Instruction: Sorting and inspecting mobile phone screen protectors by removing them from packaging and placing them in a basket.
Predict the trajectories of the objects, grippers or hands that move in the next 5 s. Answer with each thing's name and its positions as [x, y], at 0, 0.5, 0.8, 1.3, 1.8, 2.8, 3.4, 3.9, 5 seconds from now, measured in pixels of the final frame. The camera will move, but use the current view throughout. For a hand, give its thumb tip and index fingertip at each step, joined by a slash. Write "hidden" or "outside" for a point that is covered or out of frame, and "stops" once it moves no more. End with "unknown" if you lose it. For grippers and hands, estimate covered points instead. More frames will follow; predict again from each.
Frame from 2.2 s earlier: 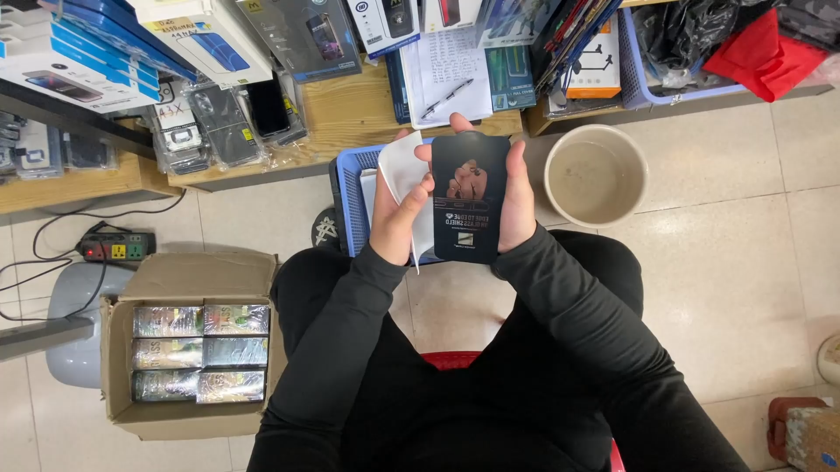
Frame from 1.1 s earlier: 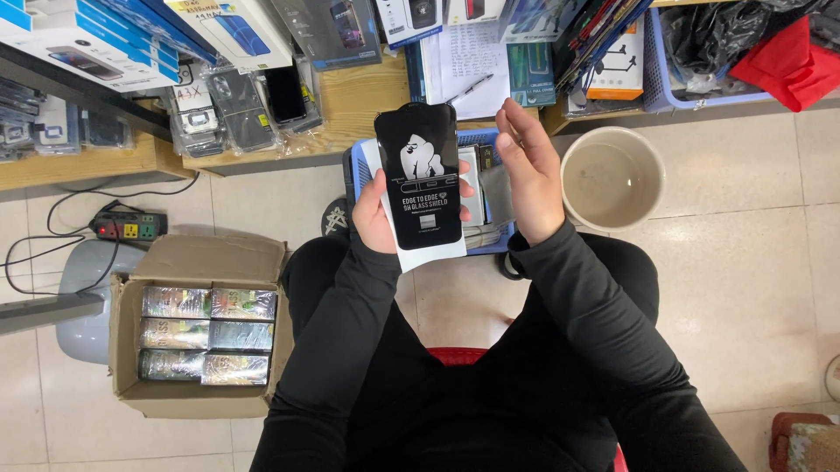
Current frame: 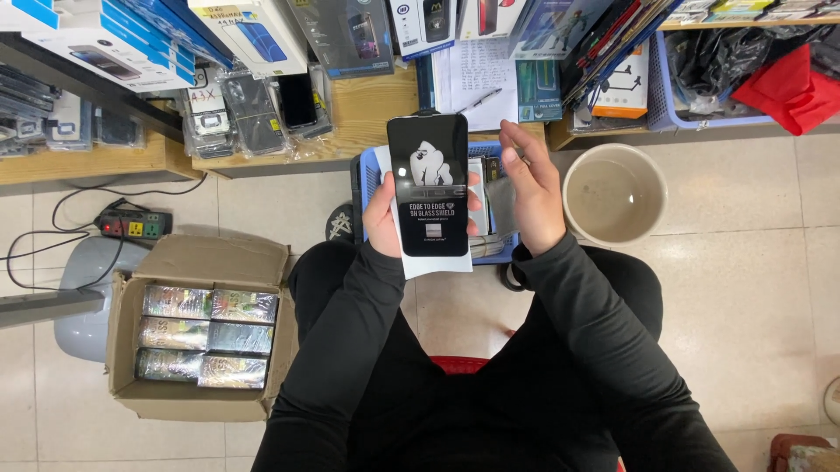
black glass screen protector: [429, 185] [433, 182] [476, 178] [570, 147] [554, 145] hidden [413, 187] [467, 190] [410, 174]
white translucent sleeve: [433, 264] [436, 260] [458, 206] [478, 178] [473, 182] [467, 210] [417, 188] [474, 187] [417, 174]
left hand: [390, 177]/[461, 171] [391, 171]/[466, 166] [453, 188]/[470, 155] [458, 177]/[460, 179] [463, 187]/[467, 171] [454, 171]/[460, 183] [353, 119]/[379, 117] [446, 177]/[441, 185] [378, 120]/[397, 129]
right hand: [509, 150]/[503, 124] [498, 160]/[490, 136] [478, 191]/[520, 114] [633, 126]/[624, 85] [616, 119]/[606, 101] [470, 185]/[464, 160] [419, 255]/[418, 266] [452, 188]/[449, 203] [431, 209]/[426, 232]

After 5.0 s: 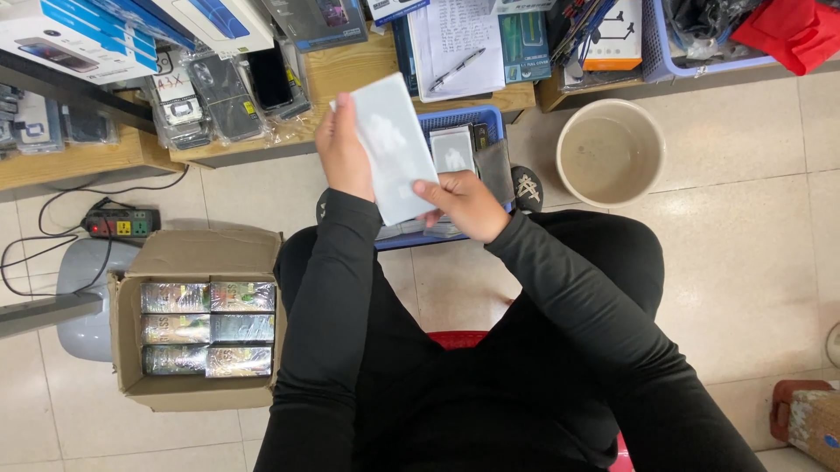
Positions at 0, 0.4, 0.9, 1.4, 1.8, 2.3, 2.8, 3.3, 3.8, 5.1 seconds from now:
black glass screen protector: [390, 149] [396, 115] hidden hidden hidden hidden hidden hidden hidden hidden
white translucent sleeve: [390, 149] [413, 117] [433, 112] [402, 162] [403, 157] [403, 160] [389, 176] stops
black glass screen protector: hidden hidden hidden hidden hidden hidden hidden [437, 144] [410, 134] [405, 92]
white translucent sleeve: [453, 151] [453, 151] [453, 151] [453, 151] [453, 151] [453, 151] [470, 162] [457, 143] [418, 121] [398, 181]
left hand: [348, 93]/[372, 101] [309, 97]/[320, 89] [434, 128]/[371, 98] [415, 183]/[374, 165] [411, 187]/[380, 182] [415, 187]/[383, 179] [455, 182]/[437, 183] [429, 152]/[423, 153] [370, 128]/[393, 99] [368, 141]/[431, 119]
right hand: [414, 184]/[412, 209] [430, 164]/[428, 196] [433, 163]/[437, 187] [478, 134]/[476, 124] [474, 149]/[470, 135] [480, 150]/[476, 134] [497, 128]/[498, 115] [501, 123]/[504, 112] [439, 174]/[437, 202] [469, 190]/[449, 176]

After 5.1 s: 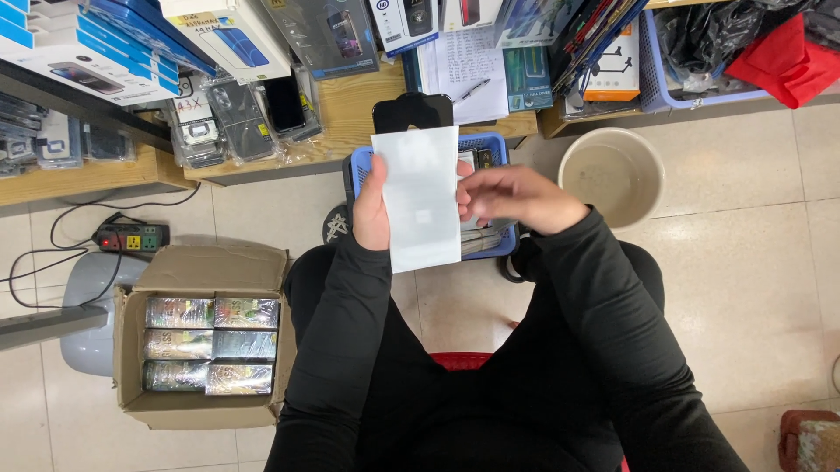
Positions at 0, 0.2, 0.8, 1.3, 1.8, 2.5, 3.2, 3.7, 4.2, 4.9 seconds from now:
black glass screen protector: [413, 118] [464, 140] [541, 166] [553, 154] [475, 217] [446, 210] [374, 174] [445, 215] [392, 178] [450, 215]
white translucent sleeve: [419, 199] [458, 216] [512, 257] [508, 255] [478, 288] [427, 194] [376, 98] [389, 104] [405, 110] [424, 153]
left hand: [377, 163]/[438, 144] [426, 171]/[482, 164] [491, 215]/[552, 231] [479, 198]/[549, 217] [448, 175]/[507, 183] [407, 161]/[467, 159] [324, 140]/[378, 105] [408, 168]/[460, 160] [342, 139]/[400, 111] [418, 164]/[473, 166]
right hand: [472, 210]/[453, 196] [518, 166]/[471, 130] [598, 121]/[549, 95] [643, 90]/[586, 71] [510, 156]/[467, 140] [479, 196]/[465, 128] [416, 301]/[375, 256] [474, 212]/[441, 153] [410, 305]/[372, 253] [482, 198]/[462, 131]

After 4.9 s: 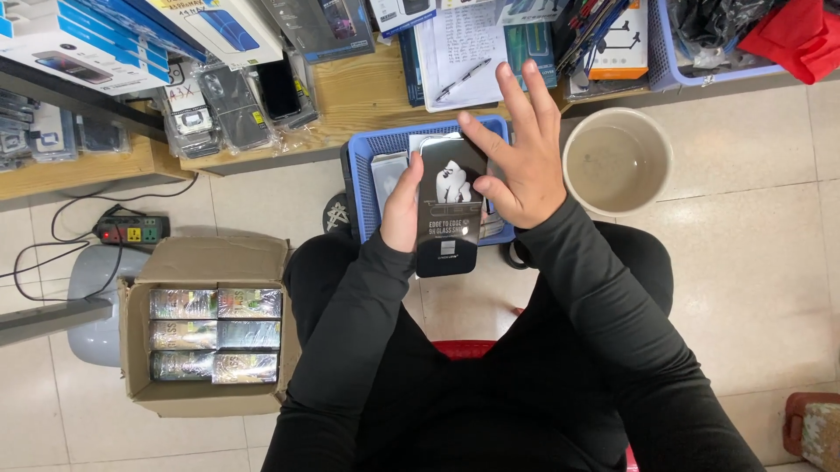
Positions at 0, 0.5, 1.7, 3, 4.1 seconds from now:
black glass screen protector: [449, 205] [393, 168] [434, 196] [356, 155] [363, 161]
white translucent sleeve: [417, 142] [339, 118] [394, 143] [392, 213] [394, 230]
left hand: [416, 151]/[473, 153] [326, 119]/[411, 117] [401, 154]/[457, 145] [295, 132]/[324, 100] [299, 129]/[339, 89]
right hand: [482, 187]/[461, 116] [400, 277]/[366, 234] [473, 181]/[465, 114] [448, 248]/[407, 199] [447, 271]/[416, 211]

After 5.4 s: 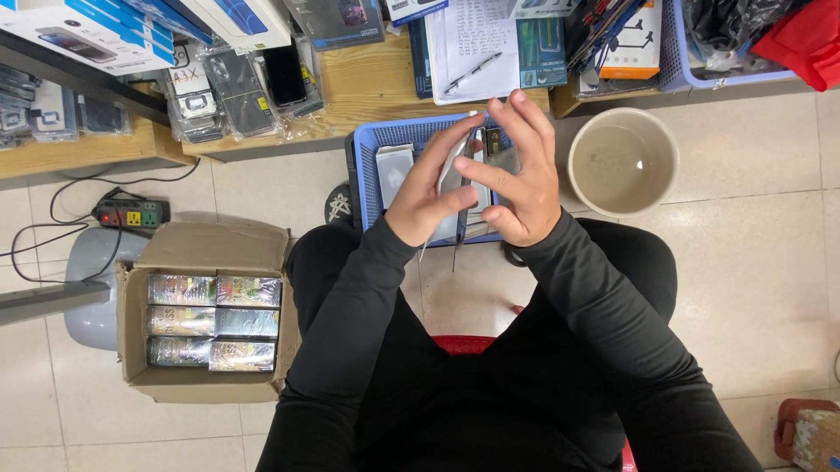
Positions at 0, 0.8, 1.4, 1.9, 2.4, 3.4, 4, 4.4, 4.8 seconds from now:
black glass screen protector: [465, 197] [502, 167] [511, 178] [509, 176] [507, 175] [504, 192] [491, 142] [447, 168] [450, 169]
white translucent sleeve: [446, 177] [439, 155] [439, 148] [439, 146] [438, 144] [442, 147] [473, 162] [425, 243] [428, 247]
left hand: [479, 191]/[476, 111] [457, 154]/[433, 93] [464, 157]/[435, 96] [465, 152]/[436, 95] [461, 150]/[434, 100] [461, 168]/[439, 104] [502, 195]/[473, 117] [397, 149]/[474, 136] [403, 152]/[481, 157]
right hand: [487, 222]/[453, 161] [560, 117]/[526, 68] [573, 121]/[502, 87] [569, 114]/[498, 82] [568, 112]/[502, 88] [572, 135]/[498, 106] [499, 145]/[516, 75] [535, 127]/[522, 78] [513, 134]/[490, 99]

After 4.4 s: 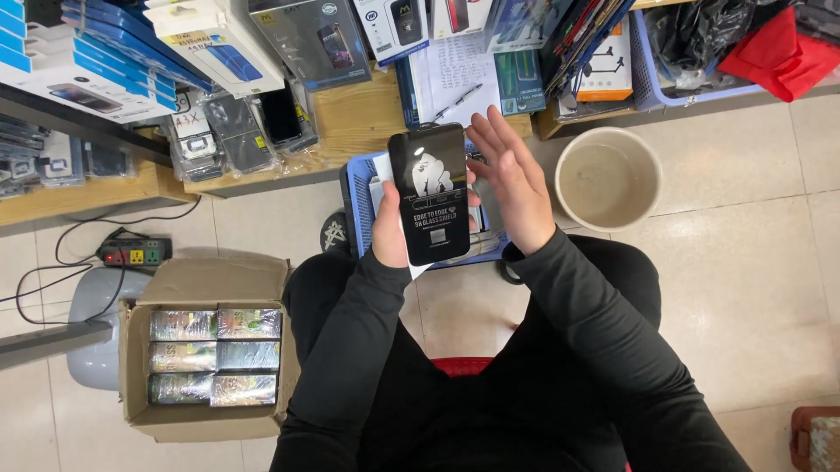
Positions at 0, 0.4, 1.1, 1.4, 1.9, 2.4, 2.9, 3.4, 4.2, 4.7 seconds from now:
black glass screen protector: [432, 195] [434, 197] [441, 202] [440, 198] [439, 195] [440, 202] [464, 168] [554, 131] [521, 140] hidden
white translucent sleeve: [415, 267] [416, 271] [415, 275] [420, 275] [423, 275] [419, 275] [451, 186] [449, 174] [459, 177] [429, 203]
left hand: [384, 180]/[455, 165] [388, 183]/[462, 184] [397, 195]/[458, 187] [399, 187]/[461, 176] [397, 182]/[461, 171] [398, 189]/[460, 181] [471, 199]/[465, 147] [444, 178]/[443, 181] [455, 185]/[453, 176] [419, 168]/[416, 171]
right hand: [508, 155]/[494, 111] [489, 162]/[467, 131] [480, 174]/[448, 157] [480, 173]/[448, 160] [478, 165]/[447, 157] [480, 176]/[451, 159] [461, 181]/[483, 116] [636, 103]/[597, 84] [531, 131]/[558, 101] [442, 198]/[451, 147]

